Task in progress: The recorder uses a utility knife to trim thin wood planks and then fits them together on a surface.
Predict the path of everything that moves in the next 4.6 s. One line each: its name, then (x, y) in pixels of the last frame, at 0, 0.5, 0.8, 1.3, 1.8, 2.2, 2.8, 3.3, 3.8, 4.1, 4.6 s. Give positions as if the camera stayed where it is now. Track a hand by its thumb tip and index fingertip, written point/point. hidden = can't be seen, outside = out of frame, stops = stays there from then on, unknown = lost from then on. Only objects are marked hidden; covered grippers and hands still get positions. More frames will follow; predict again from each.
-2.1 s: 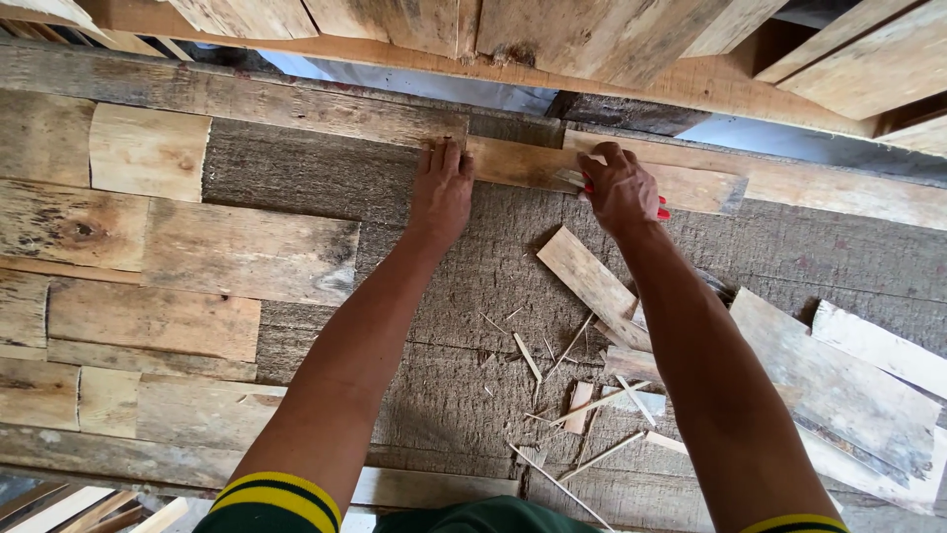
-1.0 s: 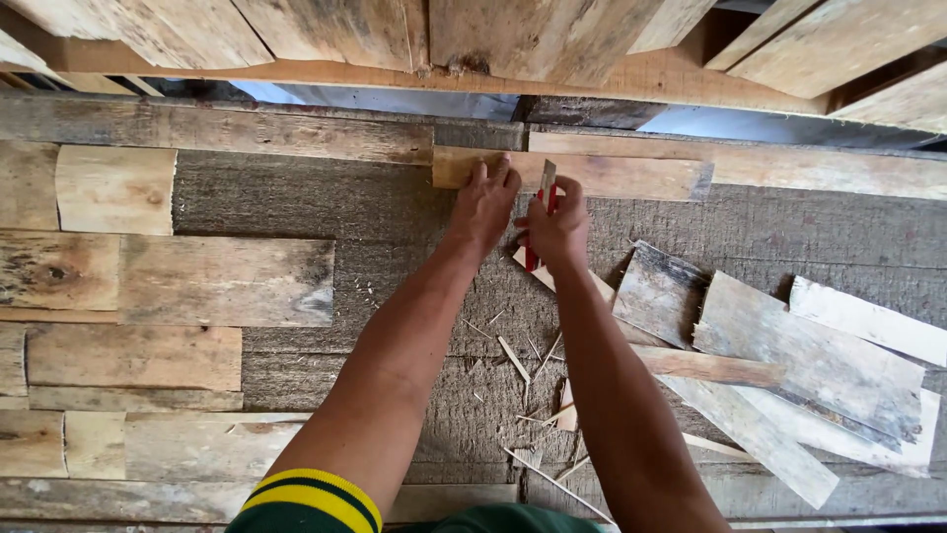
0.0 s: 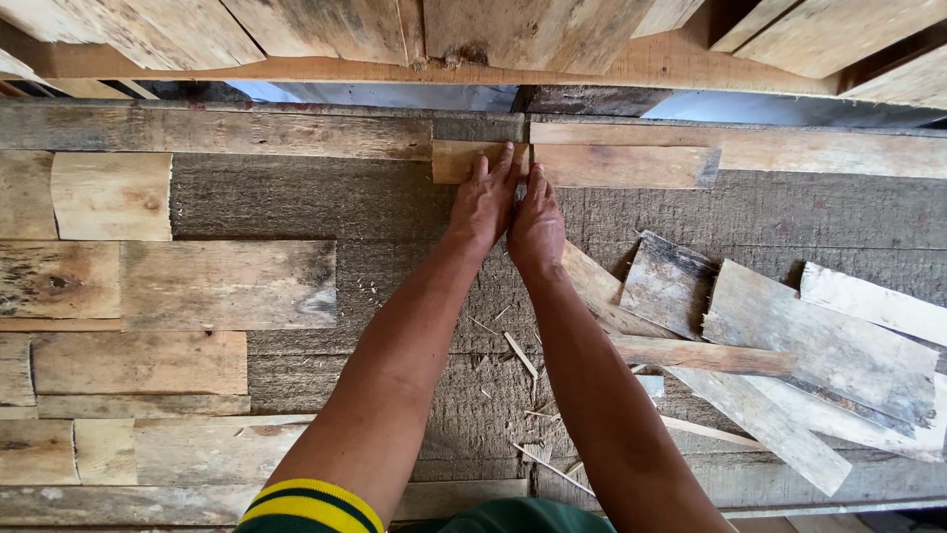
red utility knife: (527, 184) (531, 169) (532, 166) (532, 180) (531, 192) (539, 200) (533, 166) (534, 168) (533, 160) (532, 173) (529, 201)
left hand: (500, 193)/(520, 149) (495, 192)/(515, 160) (494, 186)/(517, 153) (491, 183)/(520, 154) (516, 179)/(517, 158) (514, 183)/(515, 158) (509, 188)/(500, 196) (499, 192)/(501, 194) (507, 185)/(515, 155) (505, 178)/(514, 154) (513, 182)/(515, 157)
right hand: (519, 209)/(540, 165) (528, 215)/(547, 163) (529, 218)/(544, 167) (532, 229)/(540, 181) (520, 240)/(539, 198) (537, 235)/(544, 202) (513, 209)/(541, 164) (525, 205)/(545, 162) (533, 200)/(542, 164) (539, 211)/(539, 181) (525, 239)/(530, 208)

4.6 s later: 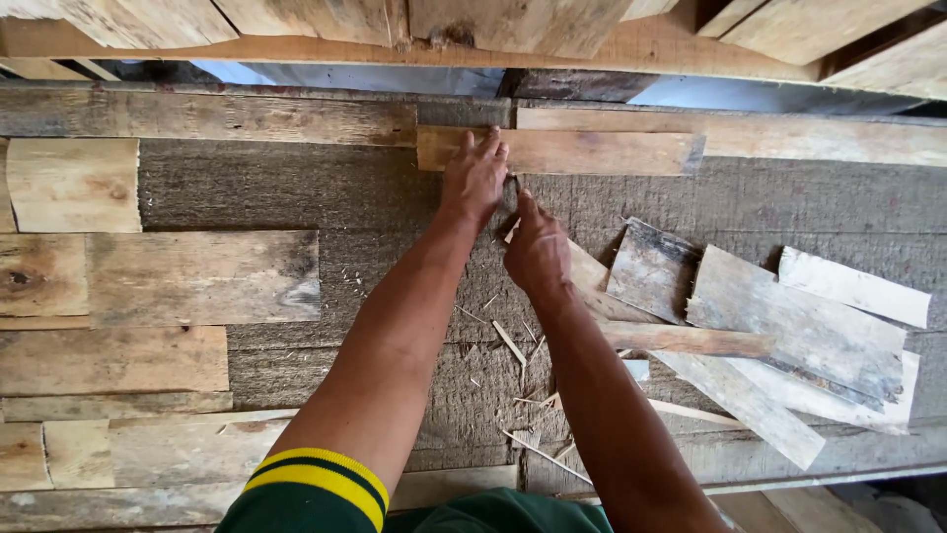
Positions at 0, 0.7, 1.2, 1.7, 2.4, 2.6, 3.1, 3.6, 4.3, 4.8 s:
red utility knife: (518, 188) (681, 348) (700, 326) (742, 354) (630, 372) (570, 349) (522, 333) (527, 322) (522, 317) (520, 318)
long thin plank with grey tip: (562, 151) (563, 161) (557, 204) (545, 288) (547, 293) (550, 299) (544, 289) stops
narrow brown wooden straightedge strip: (681, 341) (681, 341) (681, 341) (636, 351) (577, 365) (525, 347) (484, 330) (485, 324) (473, 300) (469, 298)
left hand: (501, 168)/(503, 143) (494, 167)/(509, 143) (481, 245)/(484, 200) (478, 337)/(469, 297) (483, 342)/(478, 304) (487, 338)/(465, 294) (476, 333)/(473, 297) (485, 334)/(473, 297) stops
right hand: (515, 226)/(520, 195) (684, 360)/(690, 325) (700, 340)/(707, 319) (743, 353)/(741, 364) (605, 390)/(600, 379) (551, 368)/(547, 357) (511, 350)/(512, 339) (508, 343)/(510, 337) stops

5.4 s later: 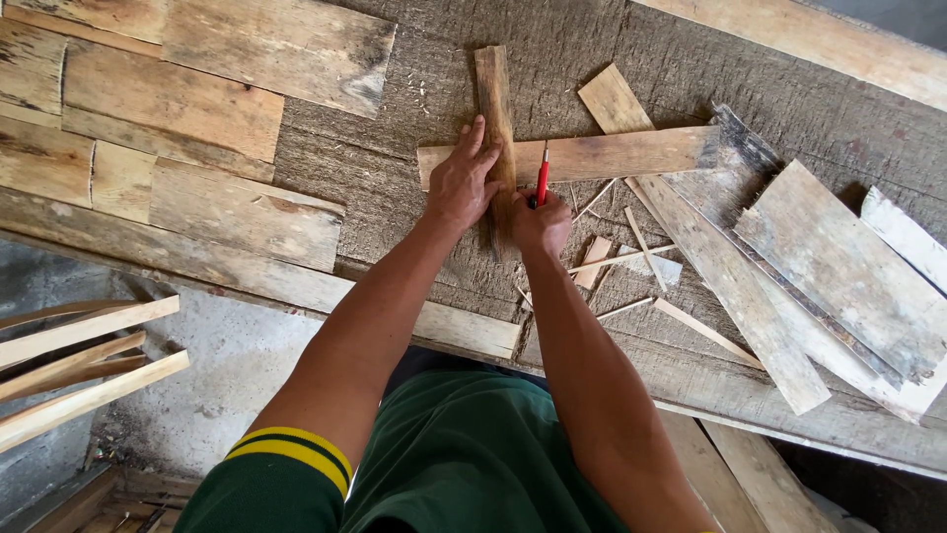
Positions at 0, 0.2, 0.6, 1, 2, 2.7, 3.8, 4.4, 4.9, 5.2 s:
red utility knife: (543, 178) (542, 179) (541, 181) (542, 197) (517, 161) (513, 155) (519, 220) (511, 180) (511, 190) (515, 225)
left hand: (504, 189)/(500, 140) (503, 187)/(500, 140) (502, 189)/(497, 142) (499, 186)/(498, 136) (483, 162)/(503, 131) (485, 177)/(499, 133) (488, 178)/(496, 146) (482, 170)/(494, 149) (488, 167)/(492, 156) (479, 175)/(491, 153)
right hand: (520, 198)/(523, 198) (518, 197)/(522, 198) (517, 200)/(523, 198) (522, 214)/(526, 206) (510, 191)/(524, 161) (512, 181)/(518, 153) (524, 252)/(522, 214) (512, 194)/(518, 165) (517, 219)/(516, 187) (521, 248)/(520, 218)

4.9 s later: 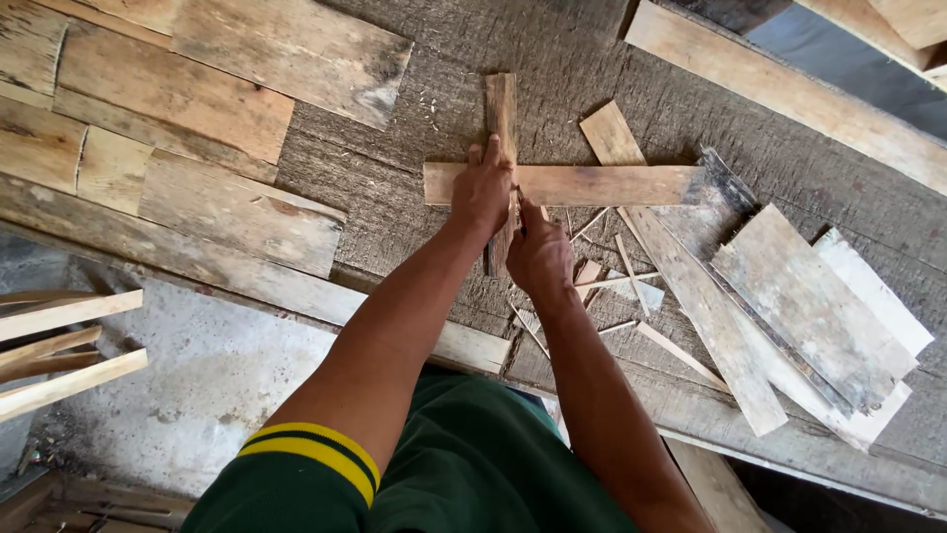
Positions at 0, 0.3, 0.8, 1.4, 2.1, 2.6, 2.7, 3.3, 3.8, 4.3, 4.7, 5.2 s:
red utility knife: (521, 204) (523, 238) (524, 194) (522, 215) (528, 192) (521, 175) (520, 183) (529, 230) (520, 191) (521, 203) (539, 250) (608, 287)
left hand: (496, 180)/(501, 170) (487, 187)/(500, 167) (487, 182)/(503, 167) (495, 180)/(499, 173) (484, 184)/(497, 178) (498, 184)/(506, 155) (492, 192)/(508, 165) (495, 174)/(504, 166) (487, 178)/(505, 166) (495, 183)/(502, 171) (490, 191)/(501, 162) (498, 172)/(500, 133)
right hand: (525, 232)/(526, 202) (526, 261)/(527, 232) (525, 208)/(531, 186) (527, 235)/(526, 209) (528, 206)/(534, 184) (521, 206)/(524, 182) (523, 211)/(523, 187) (528, 243)/(531, 213) (520, 207)/(526, 181) (523, 231)/(525, 201) (540, 265)/(547, 257) (516, 264)/(547, 242)

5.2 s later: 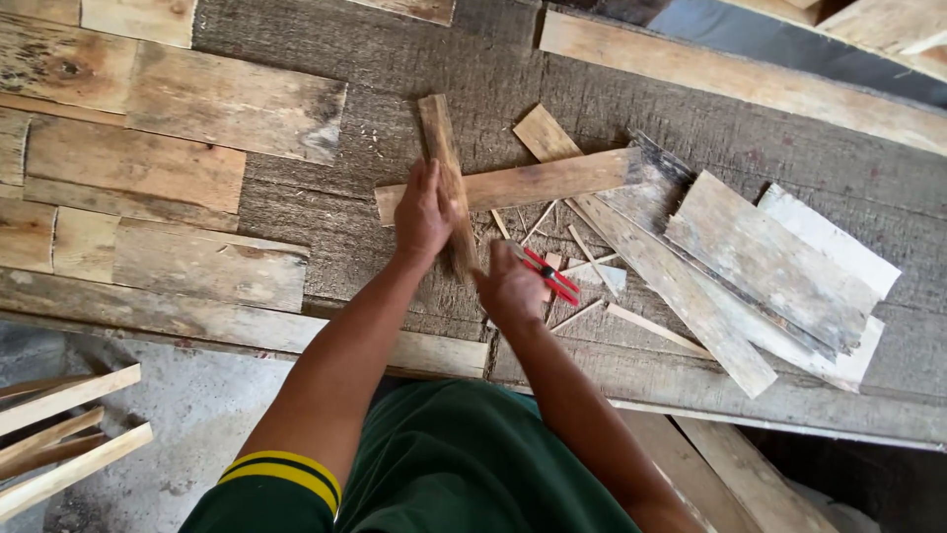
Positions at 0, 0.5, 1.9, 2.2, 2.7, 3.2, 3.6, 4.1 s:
long thin plank with grey tip: (512, 185) (527, 188) (656, 223) (676, 245) (672, 259) stops
narrow brown wooden straightedge strip: (450, 187) (500, 183) (711, 269) stops
short rectangular wood piece: hidden hidden hidden (524, 244) (531, 247) (511, 243) (514, 142) (513, 4)
left hand: (440, 190)/(432, 154) (449, 213)/(430, 171) (536, 259)/(524, 235) (529, 252)/(517, 244) (522, 236)/(519, 221) (501, 234)/(497, 216) (513, 145)/(509, 124) (436, 53)/(444, 12)
right hand: (470, 272)/(497, 245) (506, 264)/(508, 257) (614, 237)/(595, 231) (579, 247)/(573, 241) (638, 238)/(614, 237) (528, 236)/(532, 202) (516, 168)/(524, 140) (548, 36)/(562, 21)

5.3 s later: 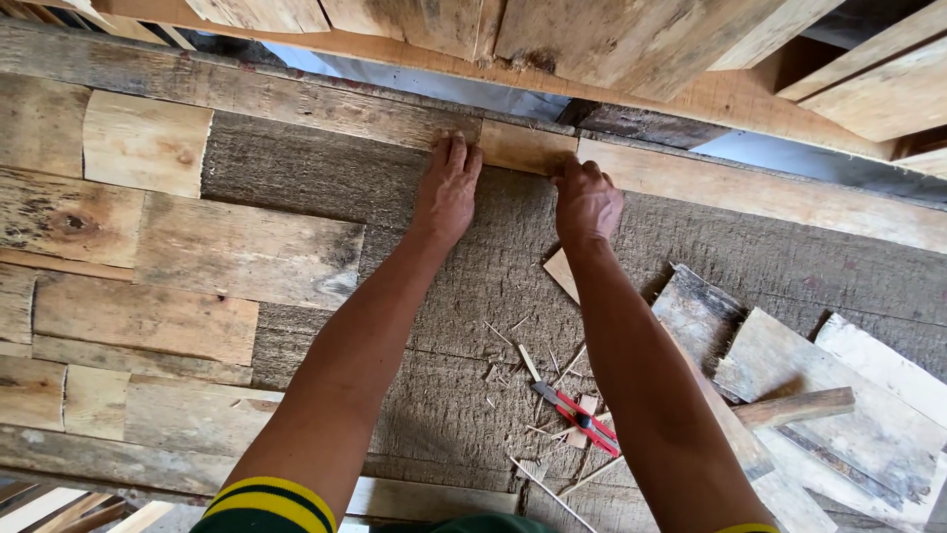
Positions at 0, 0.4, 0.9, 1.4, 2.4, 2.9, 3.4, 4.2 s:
narrow brown wooden straightedge strip: (769, 412) (769, 412) (769, 412) (769, 412) (769, 412) (748, 382) (852, 446) (808, 376)
short rectangular wood piece: (528, 148) (527, 150) (528, 147) (533, 147) (538, 182) stops
left hand: (460, 176)/(476, 146) (484, 160)/(480, 134) (465, 168)/(487, 142) (464, 173)/(490, 140) (520, 380)/(511, 344) outside outside (559, 479)/(539, 454)
right hand: (559, 179)/(565, 171) (559, 184)/(569, 150) (579, 177)/(566, 148) (596, 173)/(589, 142) (767, 433)/(812, 427) (784, 375)/(789, 384) (888, 448)/(881, 448) (842, 420)/(840, 410)

